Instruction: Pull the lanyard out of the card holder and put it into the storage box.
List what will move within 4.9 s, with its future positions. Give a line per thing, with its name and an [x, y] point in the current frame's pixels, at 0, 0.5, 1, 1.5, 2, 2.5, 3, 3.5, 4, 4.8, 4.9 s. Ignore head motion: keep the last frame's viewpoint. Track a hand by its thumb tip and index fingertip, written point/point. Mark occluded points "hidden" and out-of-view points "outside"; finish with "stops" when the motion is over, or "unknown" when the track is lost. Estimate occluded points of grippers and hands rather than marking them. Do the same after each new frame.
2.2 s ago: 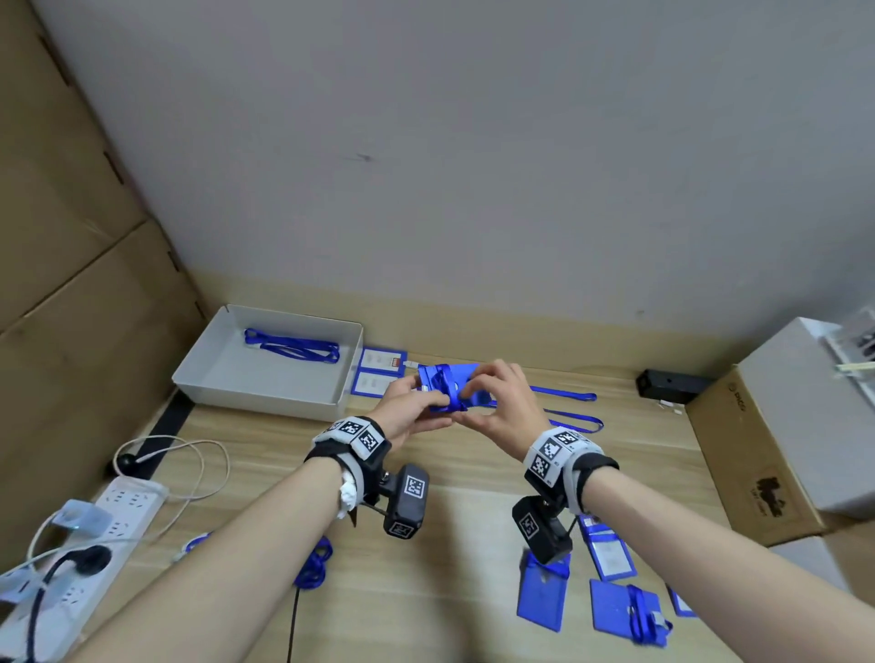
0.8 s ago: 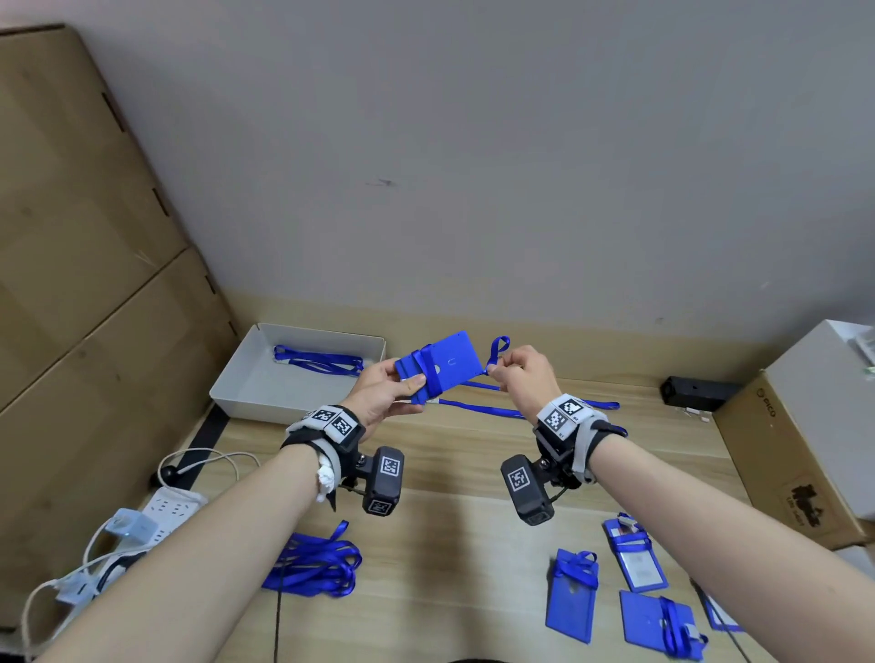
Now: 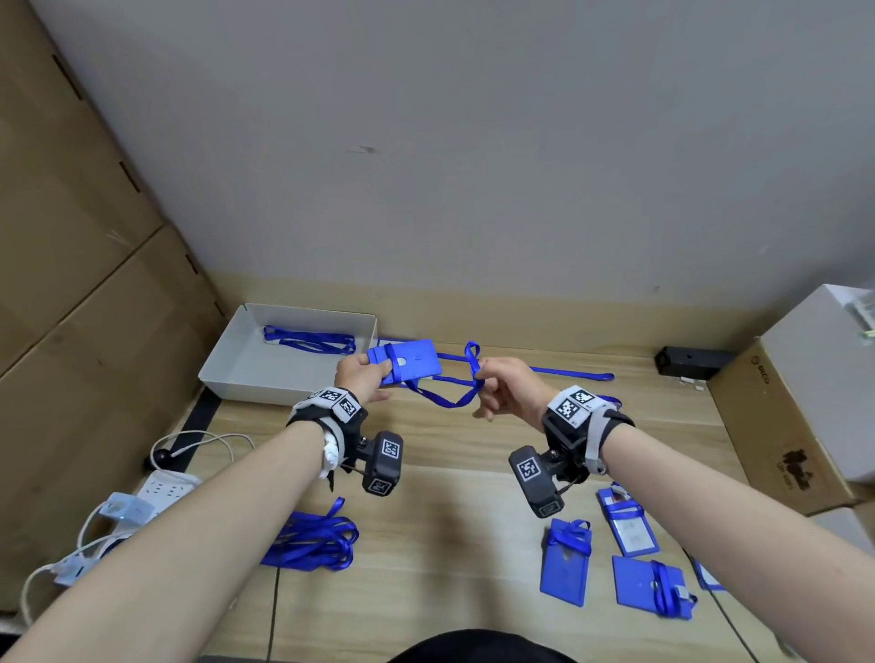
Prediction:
blue card holder: [406, 361] [409, 425] [434, 440] [445, 523] [428, 548] [440, 542] [425, 511] [448, 514] [437, 510] stops
blue lanyard: [447, 401] [478, 410] [520, 466] [505, 453] [538, 468] [577, 461] [575, 468] [601, 456] [588, 456] stops
left hand: [387, 363]/[387, 362] [406, 390]/[400, 399] [417, 421]/[419, 423] [433, 503]/[448, 489] [423, 509]/[430, 493] [454, 503]/[469, 494] [456, 475]/[457, 487] [478, 489]/[470, 493] [469, 478]/[451, 485] [456, 472]/[455, 473] [453, 475]/[450, 470]
right hand: [477, 376]/[488, 383] [515, 384]/[518, 392] [555, 462]/[554, 474] [515, 459]/[507, 449] [478, 489]/[484, 490] [515, 482]/[502, 475] [471, 492]/[482, 506] [489, 478]/[498, 494] [477, 473]/[481, 487] [478, 458]/[478, 470] [482, 462]/[482, 472]

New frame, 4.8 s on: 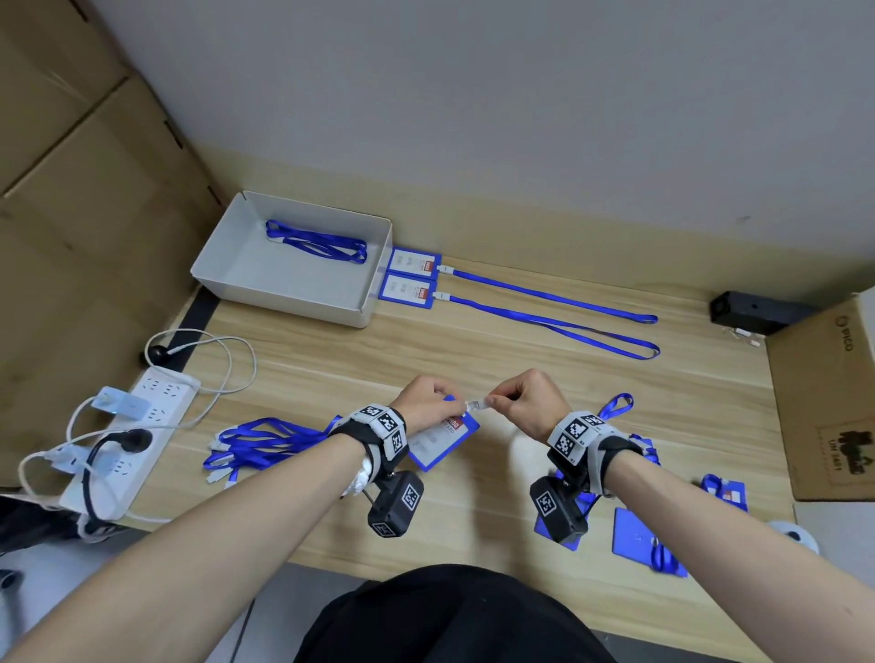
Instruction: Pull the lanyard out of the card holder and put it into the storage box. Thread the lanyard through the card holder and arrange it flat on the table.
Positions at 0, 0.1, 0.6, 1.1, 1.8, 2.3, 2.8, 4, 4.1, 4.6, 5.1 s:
blue card holder: [442, 436] [442, 439] [415, 447] stops
blue lanyard: [612, 409] [612, 408] [609, 407] [465, 408] [365, 292] [458, 378] [469, 388] [330, 253] [323, 244] [325, 246] [316, 247]
left hand: [462, 410]/[461, 410] [458, 412]/[455, 407] [444, 400]/[448, 396] [438, 399]/[433, 408] [292, 317]/[294, 325] [421, 381]/[417, 364] [433, 378]/[432, 375] [271, 243]/[268, 243] [266, 236]/[263, 237] [274, 238]/[270, 224] [309, 285]/[320, 278]
right hand: [488, 398]/[486, 410] [492, 403]/[490, 413] [484, 399]/[482, 412] [475, 412]/[477, 426] [384, 293]/[389, 310] [499, 386]/[504, 406] [513, 397]/[515, 410] [370, 254]/[366, 259] [363, 249]/[357, 255] [362, 246]/[362, 244] [374, 326]/[380, 317]

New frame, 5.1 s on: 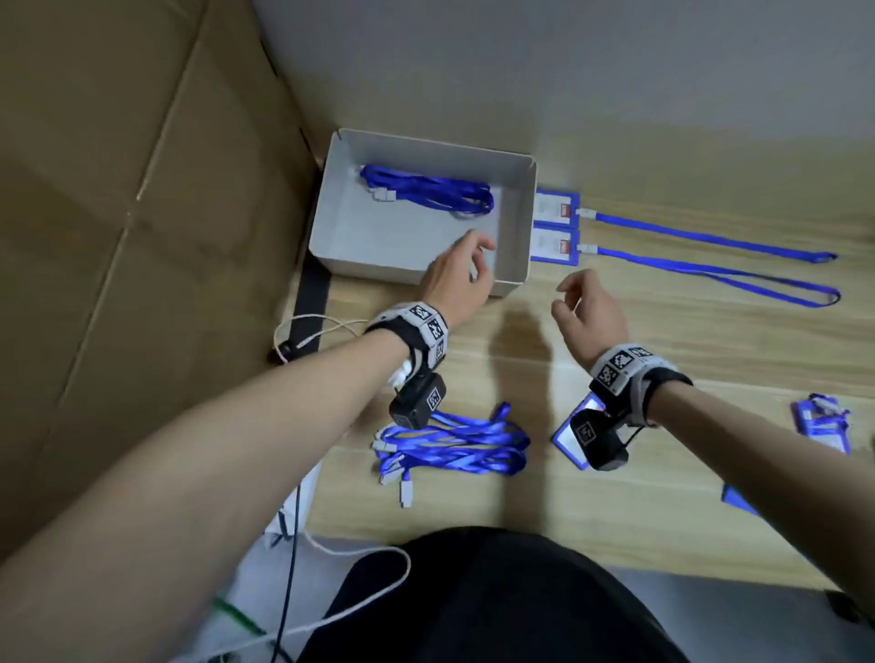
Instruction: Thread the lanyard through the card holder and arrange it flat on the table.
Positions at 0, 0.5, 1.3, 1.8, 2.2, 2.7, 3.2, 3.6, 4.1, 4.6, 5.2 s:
blue lanyard: hidden [471, 414] [561, 364] [599, 367] [612, 378] [613, 356] [680, 367] [669, 367] [689, 356] [696, 364] [691, 317]
left hand: [481, 263]/[491, 252] [445, 415]/[454, 398] [494, 381]/[490, 388] [507, 389]/[507, 409] [524, 380]/[532, 399] [498, 338]/[506, 350] [592, 369]/[592, 383] [565, 367]/[572, 367] [492, 389]/[491, 393] [542, 364]/[535, 375] [589, 290]/[594, 301]
right hand: [557, 306]/[561, 294] [492, 418]/[496, 412] [625, 356]/[654, 374] [673, 352]/[691, 363] [683, 366]/[700, 369] [718, 346]/[721, 340] [759, 350]/[773, 344] [680, 336]/[681, 334] [579, 360]/[586, 362] [604, 352]/[602, 356] [699, 319]/[704, 333]

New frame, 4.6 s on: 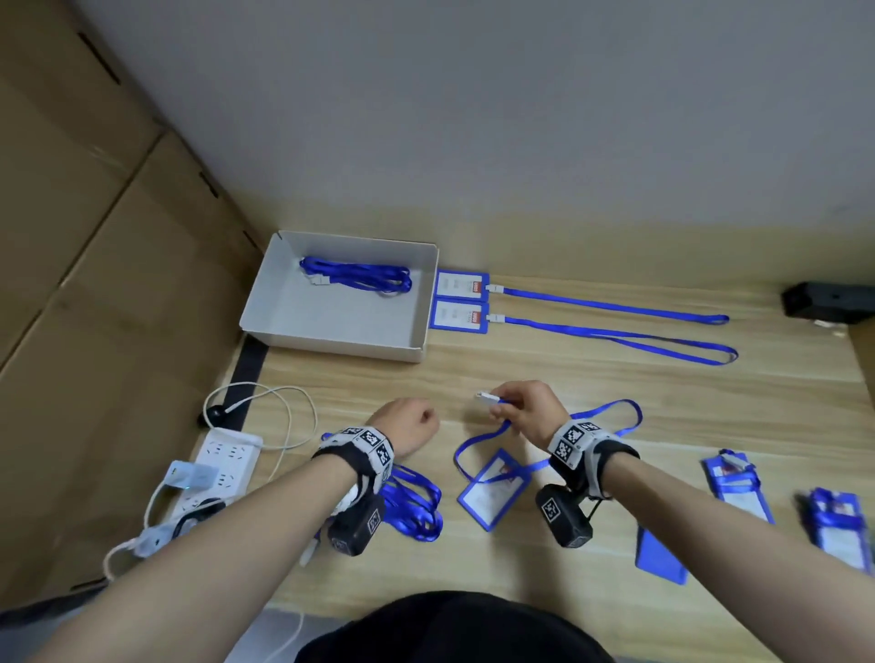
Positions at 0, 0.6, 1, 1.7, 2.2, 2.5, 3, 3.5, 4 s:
blue card holder: [494, 489] [494, 489] [494, 489] [494, 489] [494, 489] [494, 489] [494, 489] [505, 474] [516, 481]
blue lanyard: [574, 417] [550, 371] [570, 405] [576, 438] [589, 457] [569, 413] [566, 415] [582, 429] [584, 425]
left hand: [434, 420]/[430, 430] [460, 350]/[465, 359] [510, 369]/[517, 368] [527, 392]/[521, 398] [533, 425]/[532, 426] [543, 431]/[536, 435] [538, 419]/[542, 408] [516, 495]/[488, 459] [507, 461]/[514, 462]
right hand: [494, 407]/[490, 411] [557, 373]/[566, 385] [574, 393]/[573, 371] [537, 396]/[534, 411] [550, 420]/[556, 438] [550, 433]/[567, 457] [553, 419]/[563, 439] [551, 471]/[549, 478] [545, 465]/[540, 469]

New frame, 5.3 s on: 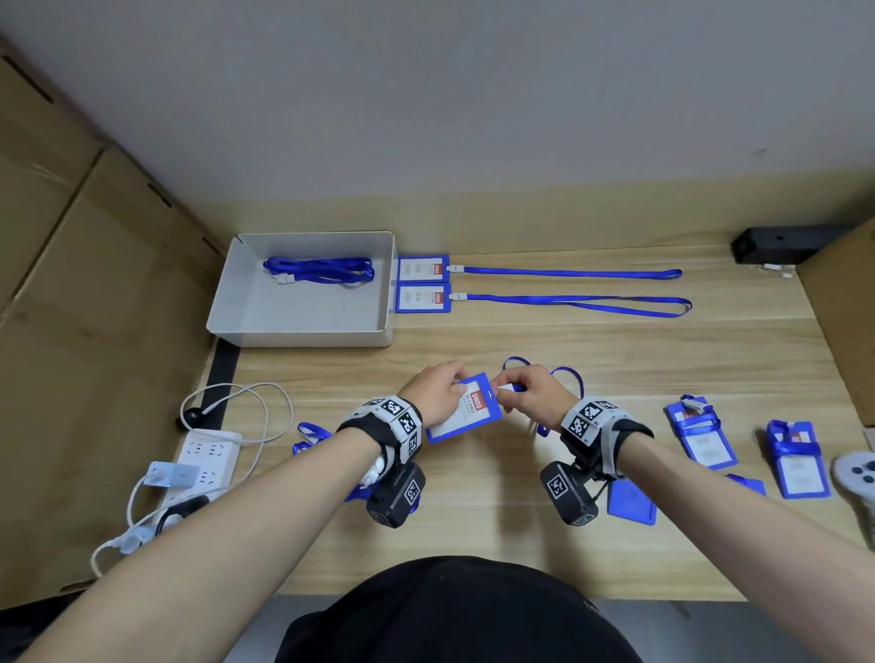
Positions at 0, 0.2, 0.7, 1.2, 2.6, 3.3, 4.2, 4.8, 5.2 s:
blue card holder: [465, 409] [465, 403] [456, 405] [452, 394] [420, 327] [420, 327] [421, 330] [419, 328] [413, 327]
blue lanyard: [547, 375] [544, 379] [543, 380] [546, 374] [434, 255] [515, 264] [479, 263] [549, 264] [575, 264]
left hand: [465, 384]/[468, 385] [464, 381]/[466, 377] [451, 382]/[464, 381] [444, 368]/[454, 364] [423, 370]/[432, 326] [435, 365]/[434, 328] [438, 362]/[433, 329] [441, 351]/[432, 339] [536, 357]/[522, 322]
right hand: [498, 395]/[490, 397] [498, 393]/[493, 397] [499, 395]/[479, 397] [482, 382]/[476, 393] [482, 323]/[483, 336] [553, 321]/[549, 318] [500, 325]/[500, 338] [544, 322]/[558, 329] [544, 322]/[557, 329]

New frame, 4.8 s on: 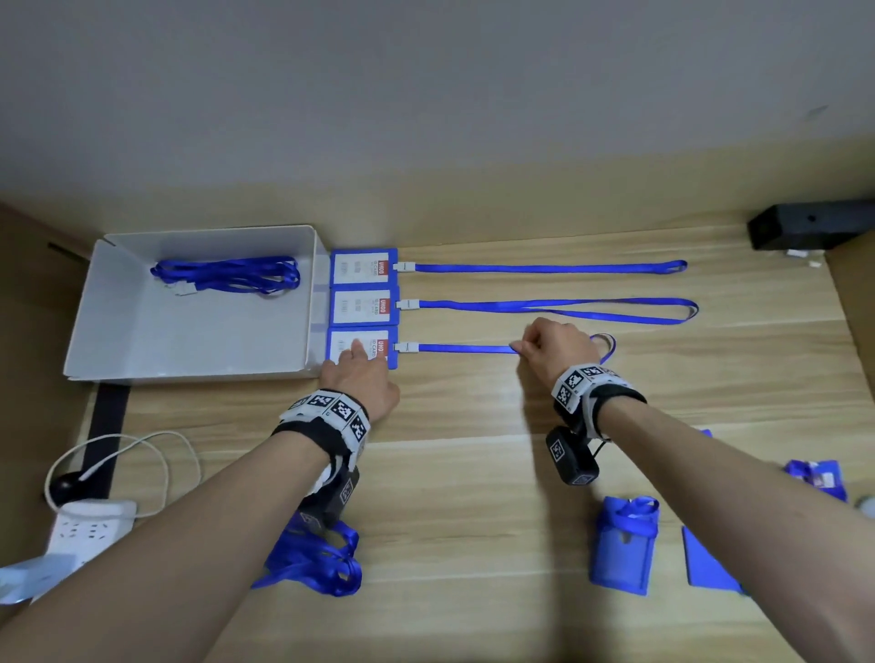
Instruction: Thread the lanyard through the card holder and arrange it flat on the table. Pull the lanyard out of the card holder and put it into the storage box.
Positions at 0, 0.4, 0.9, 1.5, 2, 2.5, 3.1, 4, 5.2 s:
blue lanyard: [503, 349] [548, 339] [648, 348] [674, 375] [679, 391] [812, 597] stops
blue card holder wrapped in lanyard: [625, 544] [625, 544] [625, 544] [625, 544] [625, 544] [625, 544] [548, 483] [435, 430] [365, 371]
left hand: [385, 385]/[376, 364] [506, 387]/[488, 339] [514, 396]/[489, 343] [515, 398]/[490, 343] [508, 399]/[490, 343] [617, 492]/[617, 477] [512, 458]/[514, 449] [398, 434]/[390, 427] [352, 368]/[352, 383]
right hand: [515, 338]/[533, 346] [516, 338]/[532, 345] [623, 346]/[637, 348] [677, 370]/[664, 342] [700, 362]/[695, 348] [706, 436]/[692, 428] [564, 487]/[563, 488] [430, 403]/[429, 400] [405, 385]/[393, 391]

